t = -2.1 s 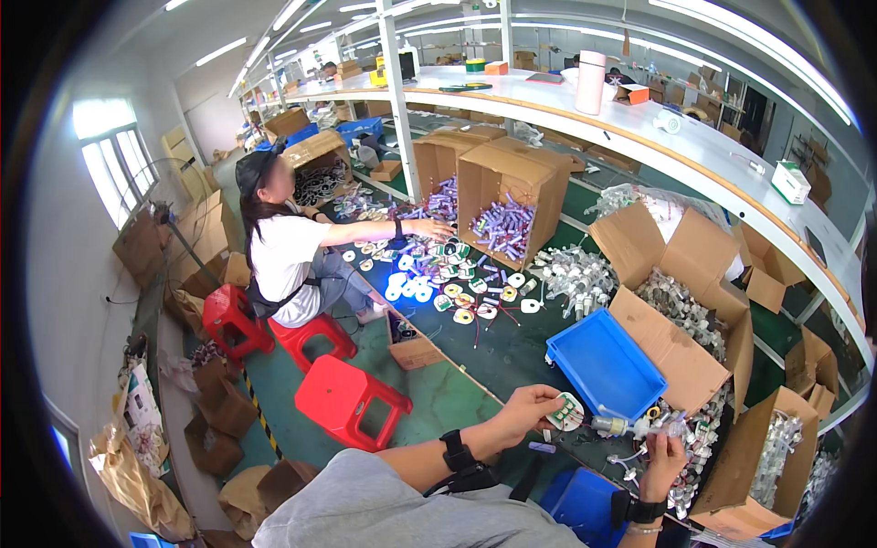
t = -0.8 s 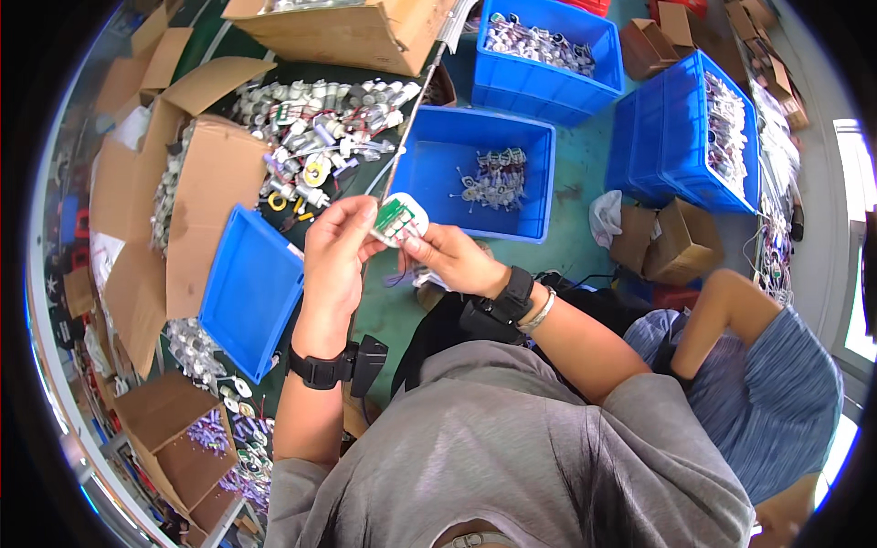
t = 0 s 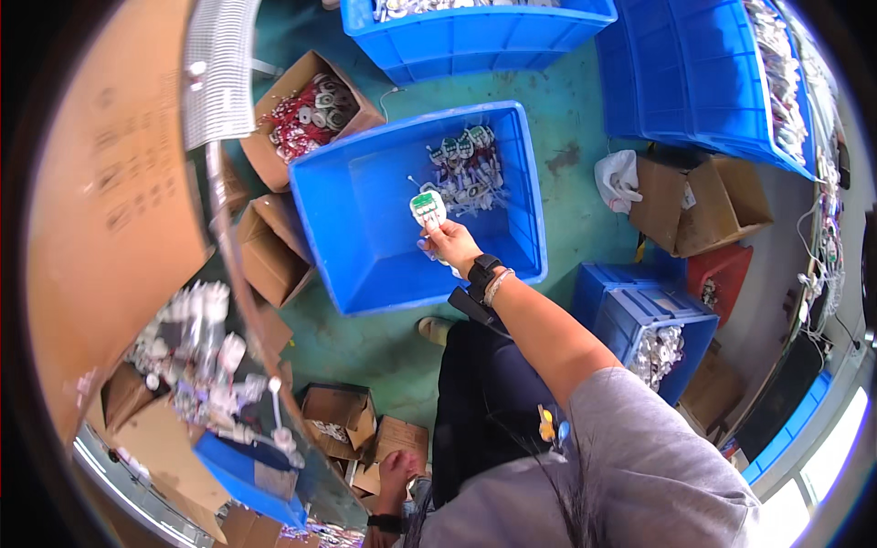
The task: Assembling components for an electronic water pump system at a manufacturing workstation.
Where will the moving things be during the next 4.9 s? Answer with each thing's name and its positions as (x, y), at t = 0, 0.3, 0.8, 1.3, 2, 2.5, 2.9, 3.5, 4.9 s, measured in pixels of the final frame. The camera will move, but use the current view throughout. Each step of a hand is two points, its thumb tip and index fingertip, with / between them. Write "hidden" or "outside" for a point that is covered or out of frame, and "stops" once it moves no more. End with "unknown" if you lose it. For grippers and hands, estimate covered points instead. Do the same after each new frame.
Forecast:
pump assembly with white and green circuit board: (428, 208) (461, 184) (469, 181) (469, 181) hidden hidden hidden hidden hidden
left hand: (407, 453)/(410, 454) (434, 436)/(439, 437) (436, 431)/(441, 431) (438, 416)/(430, 411) (450, 462)/(451, 459) (440, 474)/(445, 469) unknown
right hand: (427, 224)/(423, 236) (454, 191)/(453, 200) (464, 212)/(468, 208) (530, 413)/(519, 393) (494, 426)/(500, 411) (403, 426)/(410, 410) (399, 382)/(404, 364) (387, 325)/(398, 305) (402, 354)/(415, 334)

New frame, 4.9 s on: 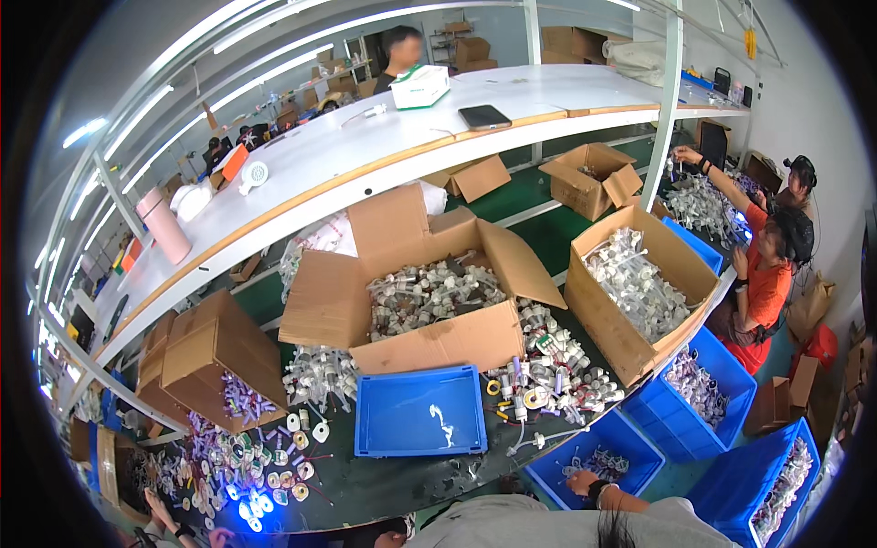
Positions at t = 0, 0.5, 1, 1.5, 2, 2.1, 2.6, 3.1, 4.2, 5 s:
cylindrical pump motor with red wire: hidden hidden hidden hidden hidden hidden hidden (390, 298) (440, 444) (491, 468)
left hand: (402, 527)/(397, 528) (411, 540)/(409, 541) (422, 525)/(422, 534) (407, 518)/(407, 520) outside outside outside outside (421, 450)/(422, 429) (484, 472)/(475, 468)
right hand: (565, 482)/(572, 483) (583, 415)/(584, 413) (602, 342)/(598, 340) (530, 348)/(527, 342) (403, 285)/(398, 276) (393, 281)/(389, 276) (404, 310)/(389, 307) (399, 299)/(395, 291) (447, 456)/(436, 423) (478, 422)/(469, 429)

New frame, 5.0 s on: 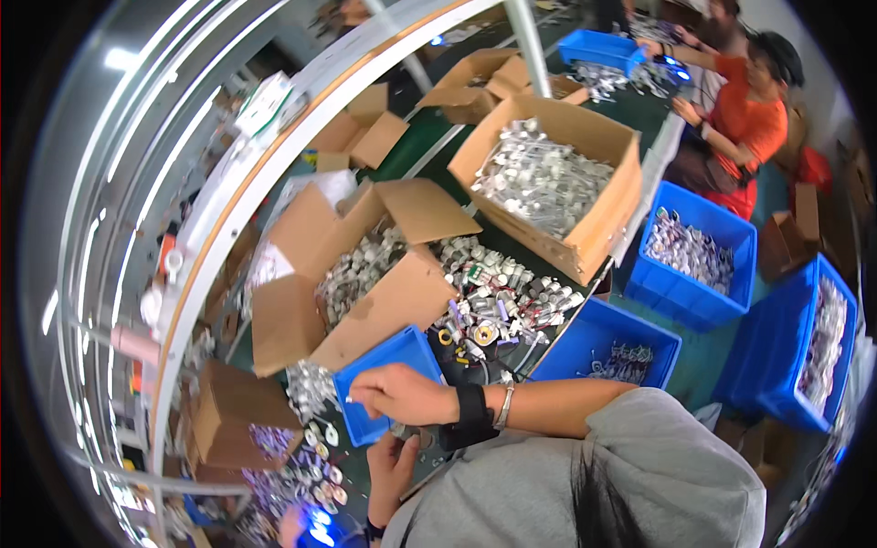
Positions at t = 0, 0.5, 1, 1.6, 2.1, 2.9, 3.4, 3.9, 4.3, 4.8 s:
cylindrical pump motor with red wire: (408, 434) (395, 436) (349, 452) (378, 398) (383, 385) (337, 395) (350, 416) (380, 379) (383, 342) (400, 341)
clear tube with white valve: hidden hidden hidden hidden (329, 396) (295, 437) (362, 405) (364, 371) (387, 380) (387, 371)
left hand: (414, 438)/(410, 435) (422, 446)/(411, 434) (387, 475)/(387, 465) (310, 414)/(314, 413) (332, 394)/(331, 396) (287, 447)/(291, 446) (358, 400)/(374, 402) (368, 374)/(376, 370) (376, 380)/(380, 367) (387, 381)/(395, 373)
right hand: (356, 399)/(361, 406) (352, 397)/(351, 403) (333, 413)/(333, 421) (368, 360)/(375, 361) (374, 352)/(382, 350) (325, 340)/(323, 343) (337, 330)/(333, 337) (376, 361)/(370, 357) (377, 294)/(364, 303) (393, 297)/(382, 300)

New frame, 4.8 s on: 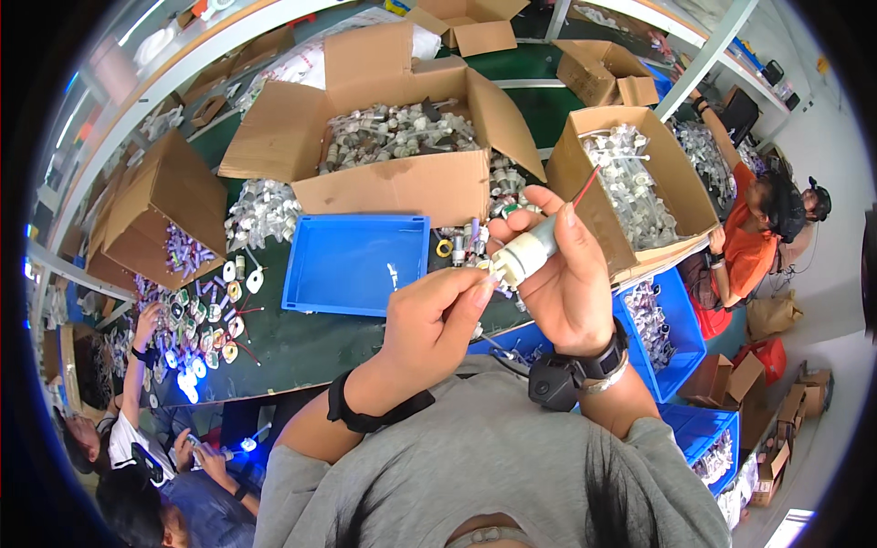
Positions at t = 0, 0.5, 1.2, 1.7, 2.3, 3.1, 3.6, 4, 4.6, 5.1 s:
cylindrical pump motor with red wire: (528, 252) (512, 282) (487, 306) (497, 307) (486, 278) (373, 347) (280, 428) (277, 400) (301, 311) (255, 313)
clear tube with white valve: (482, 274) (395, 268) (350, 278) (391, 292) (389, 276) (332, 350) (263, 414) (260, 397) (284, 345) (255, 338)
left hand: (480, 288)/(485, 280) (456, 308)/(455, 299) (433, 329)/(427, 316) (444, 332)/(443, 323) (440, 312)/(439, 300) (359, 384)/(357, 370) (296, 422)/(290, 407) (286, 396)/(291, 394) (213, 349)/(216, 352) (223, 335)/(214, 331)
right hand: (572, 207)/(530, 194) (542, 255)/(528, 199) (509, 284)/(488, 216) (528, 281)/(498, 215) (516, 244)/(485, 195) (419, 164)/(357, 181) (263, 340)/(251, 376) (278, 366)/(287, 372) (279, 251)/(294, 245) (230, 279)/(239, 263)

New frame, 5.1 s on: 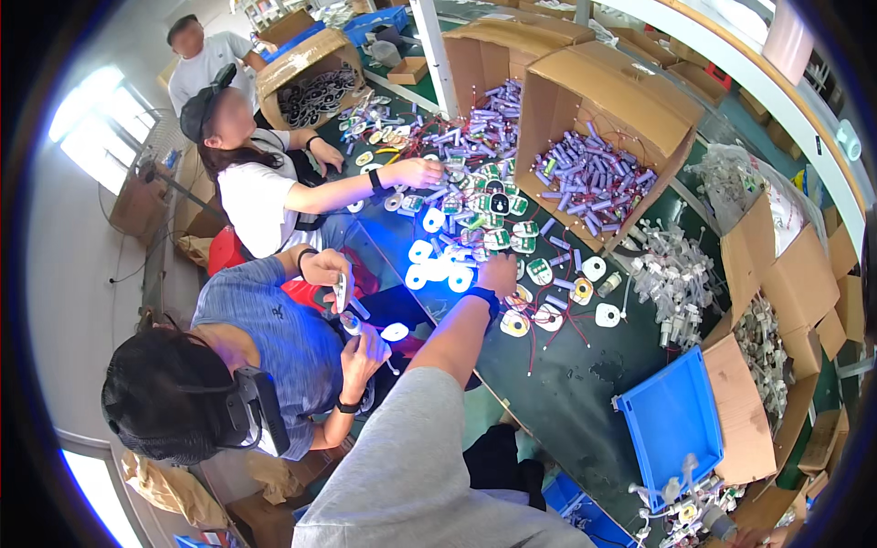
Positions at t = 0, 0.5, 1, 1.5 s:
cylindrical pump motor with red wire: (717, 522) (708, 529) (711, 525) (670, 504)
clear tube with white valve: (669, 493) (657, 502) (664, 501) (651, 517)
white and green circuit board with battery and LED: hidden (494, 238) (509, 164) (686, 404)
left hand: (509, 278)/(505, 262) (511, 262)/(503, 243) (508, 166)/(510, 160) (680, 398)/(683, 387)
right hand: (762, 547)/(766, 530) (760, 543)/(765, 529) (761, 546)/(763, 537) (689, 479)/(697, 472)

